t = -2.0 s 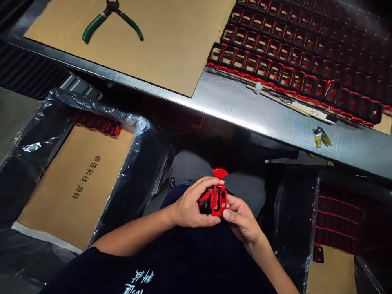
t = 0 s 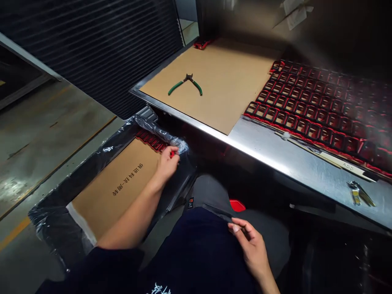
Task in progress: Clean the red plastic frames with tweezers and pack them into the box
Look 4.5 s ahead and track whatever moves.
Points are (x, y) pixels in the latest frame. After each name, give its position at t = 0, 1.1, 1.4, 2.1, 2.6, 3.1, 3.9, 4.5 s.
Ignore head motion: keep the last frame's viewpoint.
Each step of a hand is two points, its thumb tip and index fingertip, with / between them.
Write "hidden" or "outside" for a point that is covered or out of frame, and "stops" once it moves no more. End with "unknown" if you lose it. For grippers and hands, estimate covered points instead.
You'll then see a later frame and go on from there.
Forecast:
red and black plastic frame: (174, 153) (251, 238) (251, 236) (249, 236) (251, 234) (247, 233) (252, 237) (256, 241)
left hand: (181, 156)/(183, 152) (245, 247)/(242, 245) (241, 241)/(244, 243) (239, 243)/(240, 243) (240, 236)/(238, 235) (252, 256)/(248, 226) (243, 247)/(259, 222) (244, 239)/(263, 223)
right hand: (232, 224)/(230, 219) (263, 227)/(256, 221) (267, 237)/(250, 232) (256, 238)/(251, 238) (252, 240)/(250, 239) (251, 245)/(244, 240) (254, 240)/(248, 232) (268, 245)/(261, 234)

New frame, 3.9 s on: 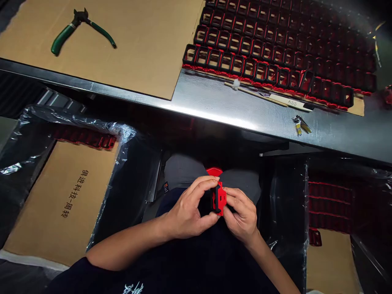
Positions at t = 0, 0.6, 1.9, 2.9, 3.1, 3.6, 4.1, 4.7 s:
red and black plastic frame: (219, 199) (221, 202) (221, 202) (223, 192) (221, 194) (222, 209) (218, 200) (217, 198)
left hand: (214, 210)/(221, 185) (214, 203)/(221, 185) (215, 214)/(225, 180) (210, 201)/(215, 177) (219, 212)/(217, 176) (219, 225)/(224, 182) (222, 213)/(213, 178) (224, 213)/(213, 169)
right hand: (222, 201)/(214, 197) (231, 201)/(225, 194) (232, 196)/(225, 199) (225, 204)/(226, 198) (220, 204)/(219, 203) (225, 204)/(220, 205) (228, 189)/(216, 185) (223, 187)/(213, 191)

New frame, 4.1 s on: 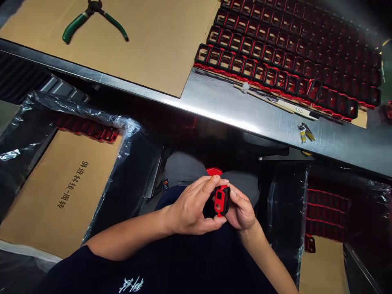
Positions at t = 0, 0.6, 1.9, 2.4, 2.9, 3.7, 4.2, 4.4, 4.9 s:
red and black plastic frame: (221, 200) (219, 199) (220, 201) (212, 197) (210, 203) (221, 209) (216, 209) stops
metal nail clipper: (305, 132) (305, 132) (305, 132) (305, 132) (313, 129) (235, 218) (229, 216) stops
left hand: (223, 214)/(220, 178) (225, 214)/(220, 170) (217, 217)/(227, 184) (216, 221)/(216, 179) (215, 220)/(211, 183) (221, 223)/(230, 185) stops
right hand: (231, 190)/(219, 185) (225, 188)/(215, 191) (233, 188)/(224, 192) (267, 168)/(265, 163) (299, 125)/(314, 121) (236, 218)/(230, 219) (223, 229)/(219, 225) stops

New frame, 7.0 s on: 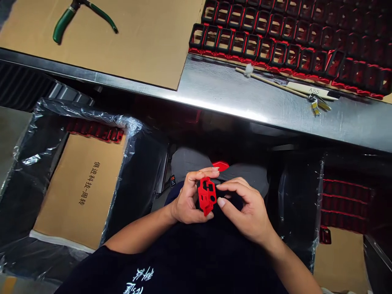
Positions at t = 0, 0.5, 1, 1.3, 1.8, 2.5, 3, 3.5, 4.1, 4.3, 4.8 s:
red and black plastic frame: (207, 196) (217, 189) (226, 198) (231, 201) (227, 199) (224, 197) (201, 185) (202, 187) (212, 203) (219, 203) (220, 206)
metal nail clipper: (318, 105) (318, 105) (262, 188) (246, 215) (241, 213) (238, 214) (236, 200) (259, 173) (318, 102) stops
left hand: (214, 222)/(207, 176) (215, 205)/(220, 171) (225, 213)/(234, 177) (231, 216)/(239, 180) (227, 214)/(233, 179) (226, 218)/(227, 178) (198, 208)/(208, 171) (203, 211)/(205, 167) (219, 216)/(209, 192) (223, 219)/(220, 194) (224, 217)/(223, 197)
right hand: (220, 198)/(215, 191) (311, 117)/(339, 106) (272, 191)/(269, 185) (246, 218)/(240, 220) (240, 218)/(233, 219) (238, 219)/(234, 219) (238, 206)/(241, 208) (260, 179)/(265, 179) (243, 179)/(240, 168) (221, 199)/(215, 198) (224, 201)/(216, 202)

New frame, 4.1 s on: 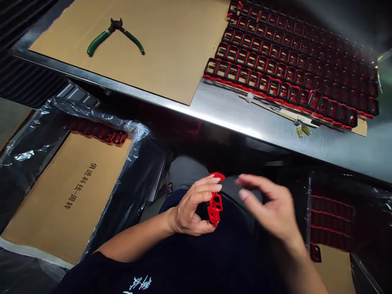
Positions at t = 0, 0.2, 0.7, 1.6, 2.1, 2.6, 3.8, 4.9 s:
red and black plastic frame: (215, 208) (220, 209) (221, 212) (221, 216) (222, 217) (222, 218) (223, 220) (215, 203)
left hand: (219, 222)/(215, 196) (222, 225)/(223, 199) (224, 224)/(225, 202) (224, 232)/(225, 205) (225, 231)/(228, 209) (224, 228)/(228, 207) (224, 235)/(226, 208) (217, 225)/(217, 185)
right hand: (243, 187)/(240, 176) (222, 205)/(217, 204) (224, 208)/(217, 209) (225, 211)/(216, 213) (224, 211)/(219, 218) (224, 212)/(219, 217) (222, 216)/(218, 216) (234, 205)/(220, 204)

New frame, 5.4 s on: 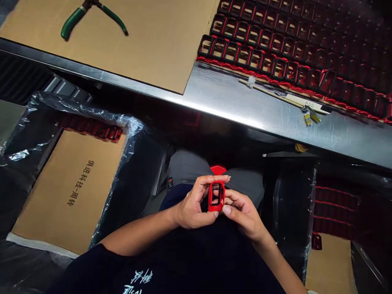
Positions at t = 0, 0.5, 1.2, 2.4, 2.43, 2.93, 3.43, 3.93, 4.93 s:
red and black plastic frame: (216, 197) (216, 196) (216, 192) (111, 136) (108, 136) (113, 133) hidden hidden hidden
red and black plastic frame: outside outside outside outside outside outside outside (378, 108) (244, 215)
left hand: (218, 216)/(218, 181) (216, 215)/(218, 181) (217, 202)/(223, 179) (120, 138)/(97, 132) (121, 138)/(93, 133) (119, 130)/(99, 126) unknown
right hand: (223, 209)/(212, 196) (222, 207)/(210, 201) (222, 199)/(210, 198) (219, 188)/(215, 184) (220, 187)/(215, 184) (227, 174)/(222, 171) outside/(385, 114) (369, 120)/(369, 104) (257, 198)/(240, 189)

